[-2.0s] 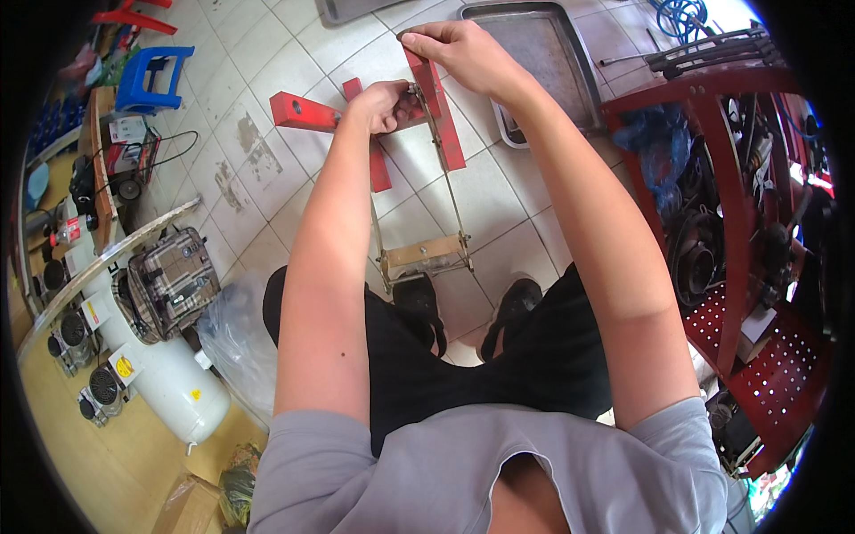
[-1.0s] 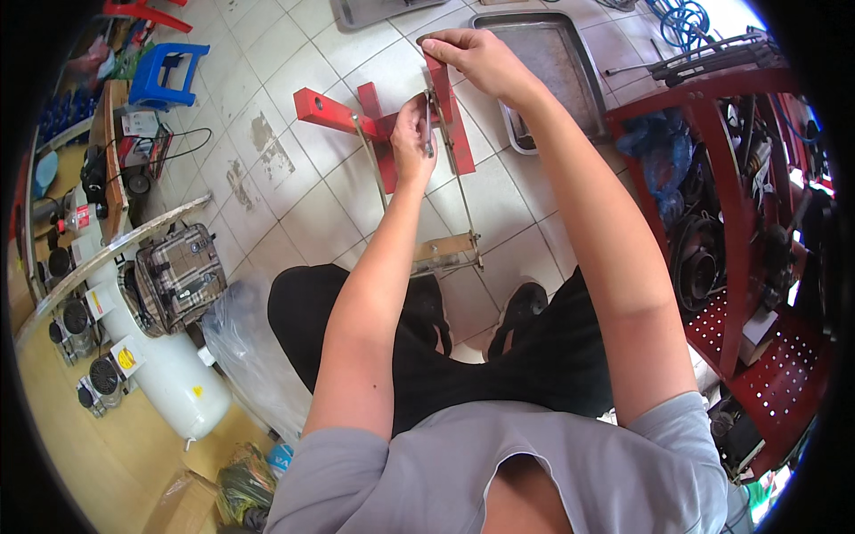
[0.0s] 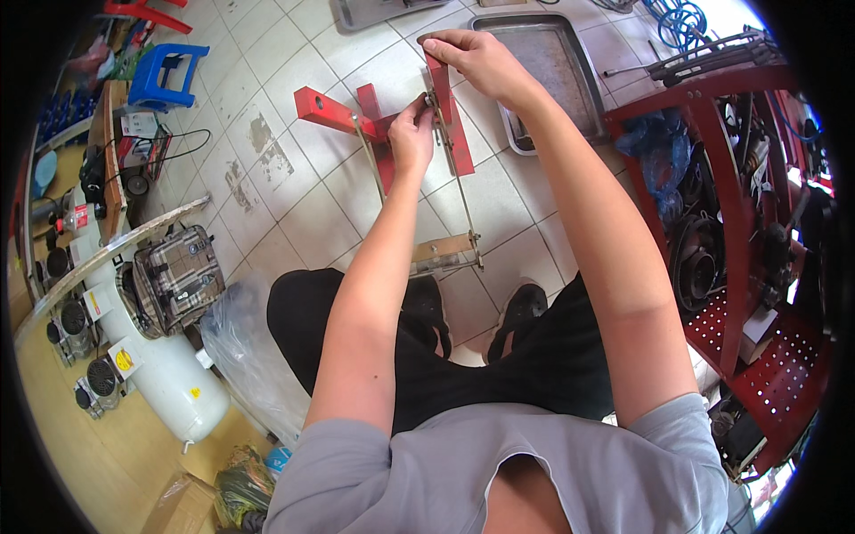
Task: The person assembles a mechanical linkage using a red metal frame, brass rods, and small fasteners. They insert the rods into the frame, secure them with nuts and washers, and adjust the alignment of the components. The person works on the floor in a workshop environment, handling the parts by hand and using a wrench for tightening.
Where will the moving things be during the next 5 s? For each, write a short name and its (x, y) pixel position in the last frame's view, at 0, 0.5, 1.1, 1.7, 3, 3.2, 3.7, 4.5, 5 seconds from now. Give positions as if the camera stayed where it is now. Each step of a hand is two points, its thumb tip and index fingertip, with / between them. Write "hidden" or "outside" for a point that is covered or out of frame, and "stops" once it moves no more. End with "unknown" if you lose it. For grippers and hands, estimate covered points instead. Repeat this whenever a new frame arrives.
red metal frame with brass linkage: (387, 128) (375, 136) (400, 131) (356, 122) (425, 119) (422, 112) (422, 112) (433, 111) (433, 111)
small open-end wrench: (429, 104) (426, 86) (430, 129) hidden (432, 85) (412, 92) (426, 172) hidden hidden
chrome socket wrench: hidden hidden hidden hidden hidden hidden (489, 133) (456, 77) (461, 78)
left hand: (427, 109)/(423, 94) (424, 100)/(421, 88) (424, 91)/(428, 91) (425, 88)/(429, 89) (424, 92)/(434, 109) (411, 104)/(415, 123) (432, 148)/(436, 165) (426, 90)/(429, 96) (425, 87)/(433, 105)
right hand: (427, 44)/(427, 47) (427, 41)/(426, 51) (427, 46)/(426, 43) (406, 95)/(397, 76) outside/(422, 5) (492, 79)/(494, 92) (483, 134)/(483, 135) (448, 81)/(453, 99) (451, 85)/(455, 88)

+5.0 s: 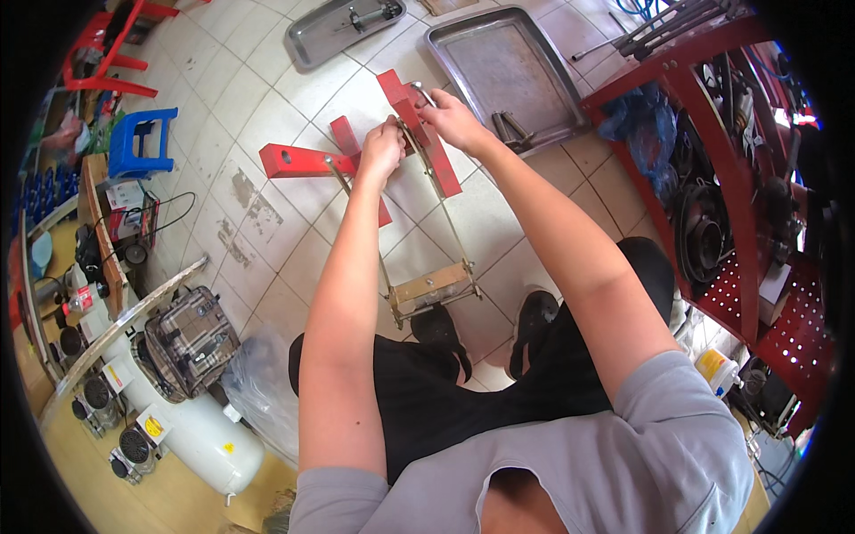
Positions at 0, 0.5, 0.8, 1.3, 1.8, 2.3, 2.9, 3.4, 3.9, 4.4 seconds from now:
red metal frame with brass linkage: (403, 143) (403, 146) (406, 145) (405, 149) (402, 147) (399, 145) (391, 154) (384, 153) stops
small open-end wrench: hidden hidden hidden hidden hidden hidden hidden (399, 158) (494, 226) hidden
chrome socket wrench: (427, 99) (424, 95) (440, 96) (502, 141) (519, 137) (494, 180) (493, 179) (505, 162) (501, 197) (519, 168)
large steel tray: (505, 80) (505, 80) (505, 80) (505, 80) (505, 80) (505, 80) (505, 80) (511, 88) (513, 119) (509, 129)
left hand: (393, 116)/(405, 132) (389, 116)/(403, 130) (392, 116)/(404, 128) (387, 115)/(400, 126) (393, 116)/(396, 132) (387, 120)/(396, 131) (394, 125)/(394, 122) (390, 168)/(386, 160) (483, 231)/(482, 219) (507, 192)/(506, 183)
right hand: (418, 109)/(423, 111) (418, 101)/(421, 118) (430, 105)/(435, 119) (494, 149)/(499, 151) (510, 145)/(514, 146) (506, 186)/(505, 177) (505, 184)/(508, 180) (510, 173)/(515, 165) (503, 203)/(512, 198) (519, 186)/(519, 187)

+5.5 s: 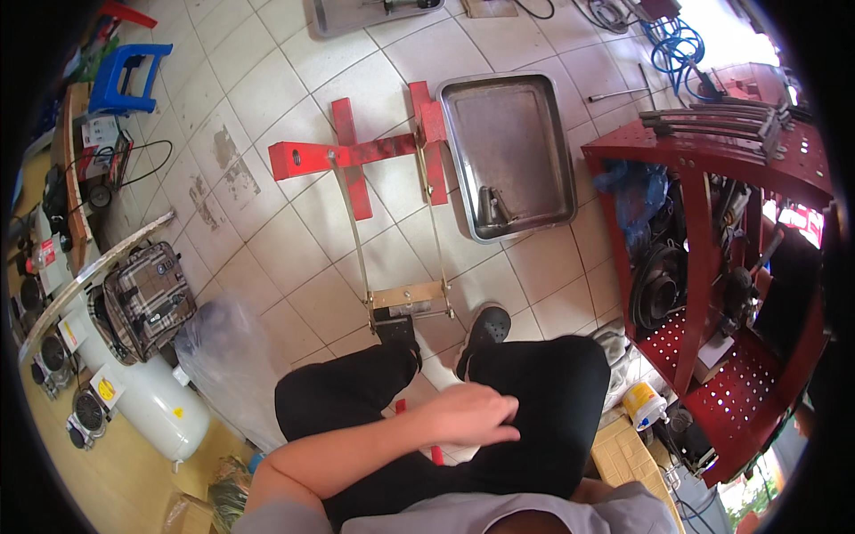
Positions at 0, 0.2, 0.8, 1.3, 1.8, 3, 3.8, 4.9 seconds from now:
red metal frame with brass linkage: (383, 148) (383, 148) (383, 148) (383, 148) (384, 152) (354, 214) (337, 249) (338, 268)
offset ring wrench: hidden hidden hidden (592, 424) (490, 333) (504, 331) (503, 328) (347, 356)
left hand: (514, 435)/(498, 420) (513, 458)/(497, 444) (526, 445)/(510, 430) (490, 426)/(471, 401) (417, 149)/(373, 111) (358, 212)/(341, 194) (267, 241)/(273, 250) (288, 281)/(272, 273)
right hand: (562, 396)/(564, 404) (549, 402)/(550, 410) (651, 384)/(652, 388) (586, 439)/(591, 420) (509, 347)/(503, 338) (519, 341)/(513, 333) (515, 339)/(517, 333) (370, 346)/(375, 341)

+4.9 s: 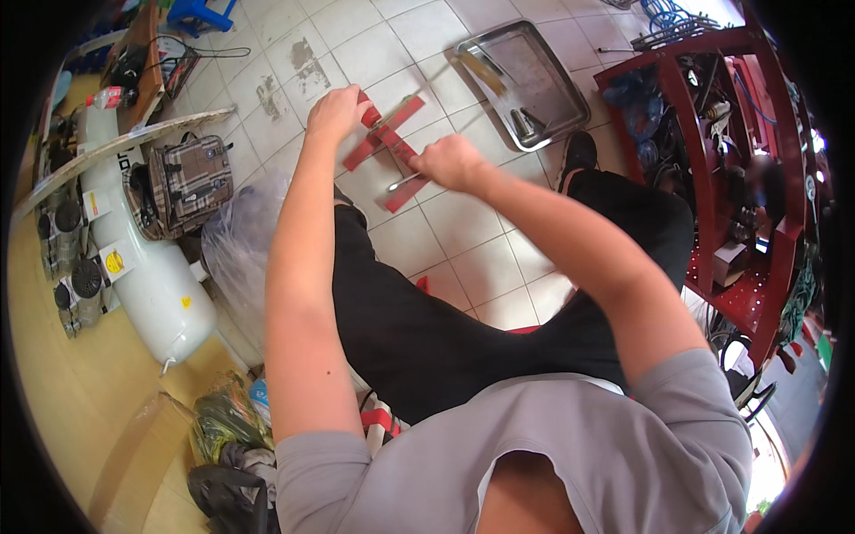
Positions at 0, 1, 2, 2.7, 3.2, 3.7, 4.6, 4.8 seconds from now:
red metal frame with brass linkage: (394, 144) (454, 160) (465, 160) (464, 157) (465, 156) (463, 157) (454, 160) (504, 136)
offset ring wrench: (406, 180) (482, 139) (511, 214) (455, 176) (455, 175) (450, 180) (446, 194) (455, 191)
left hand: (372, 100)/(356, 99) (432, 172)/(407, 175) (442, 179)/(429, 170) (410, 136)/(416, 149) (415, 136)/(422, 148) (417, 135)/(424, 146) (417, 141)/(424, 153) (487, 125)/(467, 124)
right hand: (431, 167)/(434, 168) (501, 129)/(495, 127) (525, 224)/(522, 217) (465, 185)/(464, 186) (463, 186)/(461, 187) (460, 192)/(460, 193) (462, 202)/(464, 200) (478, 199)/(477, 194)

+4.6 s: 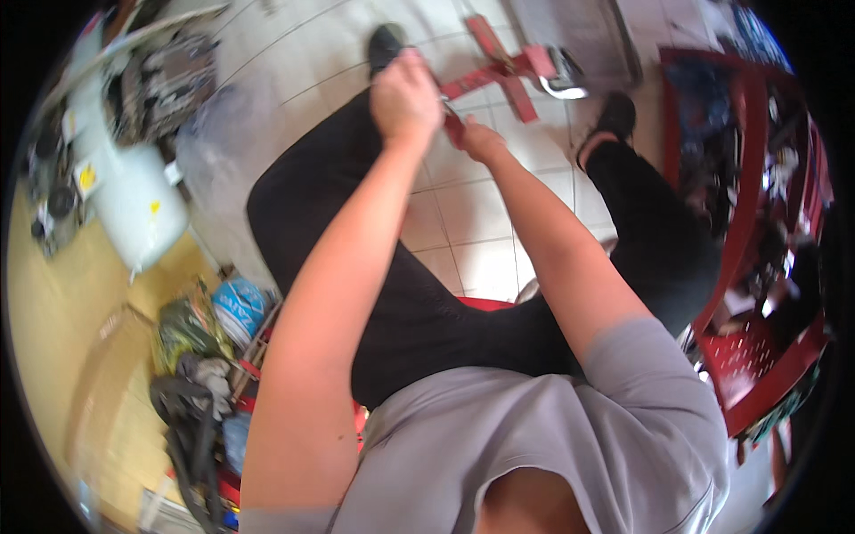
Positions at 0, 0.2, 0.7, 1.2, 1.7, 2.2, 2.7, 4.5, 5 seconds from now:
red metal frame with brass linkage: (473, 80) (538, 72) (483, 80) stops
offset ring wrench: (454, 115) (465, 115) (499, 116) (475, 93) (472, 96) (469, 98) hidden hidden hidden
left hand: (418, 47)/(429, 63) (514, 48)/(487, 40) (533, 260)/(537, 252) (543, 285)/(549, 277) (566, 279)/(591, 255) (575, 283)/(589, 270) (560, 295)/(562, 287) unknown
right hand: (470, 129)/(474, 127) (491, 130)/(492, 124) (500, 120)/(500, 111) (485, 96)/(492, 98) (462, 81)/(469, 83) (468, 97)/(477, 102) (495, 143)/(497, 123) (460, 70)/(462, 66) (446, 54)/(448, 52)

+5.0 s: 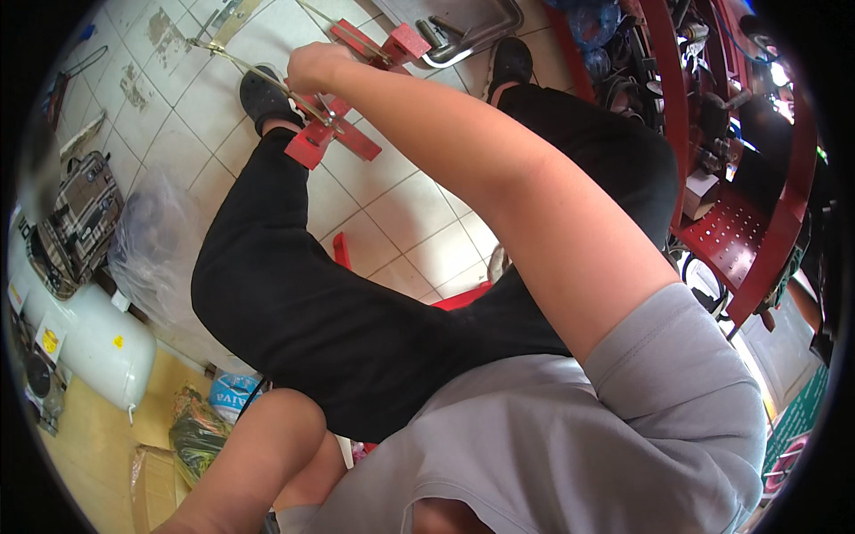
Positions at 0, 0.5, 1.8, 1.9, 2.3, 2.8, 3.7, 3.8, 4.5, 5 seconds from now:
offset ring wrench: hidden hidden (381, 152) (392, 137) hidden hidden (313, 108) (320, 112) (373, 141) (367, 141)
right hand: (303, 87)/(305, 83) (291, 96)/(292, 93) (393, 156)/(394, 147) (402, 145)/(404, 136) (356, 80)/(363, 72) (312, 76)/(325, 75) (292, 90)/(298, 88) (292, 88)/(300, 86) (377, 142)/(378, 140) (380, 146)/(378, 140)

